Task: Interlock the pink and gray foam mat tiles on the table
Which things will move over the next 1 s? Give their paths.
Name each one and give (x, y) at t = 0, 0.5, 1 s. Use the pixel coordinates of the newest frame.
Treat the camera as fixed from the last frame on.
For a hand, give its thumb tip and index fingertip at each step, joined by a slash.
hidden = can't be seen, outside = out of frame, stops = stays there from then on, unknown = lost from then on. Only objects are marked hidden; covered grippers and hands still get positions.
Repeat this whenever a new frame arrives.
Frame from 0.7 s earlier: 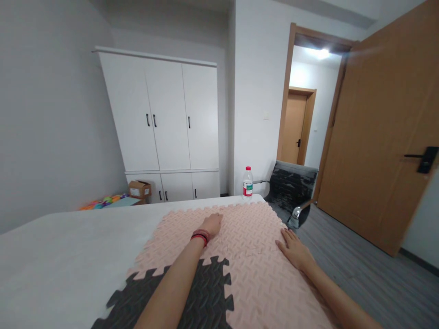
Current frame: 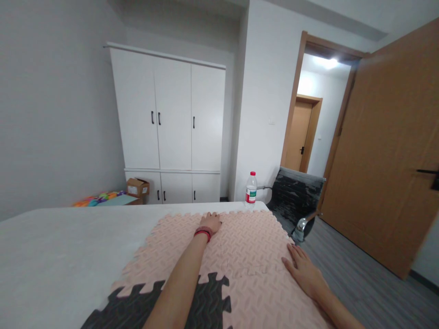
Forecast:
left hand: (222, 225)/(220, 219) (226, 221)/(223, 216) (206, 237)/(207, 223)

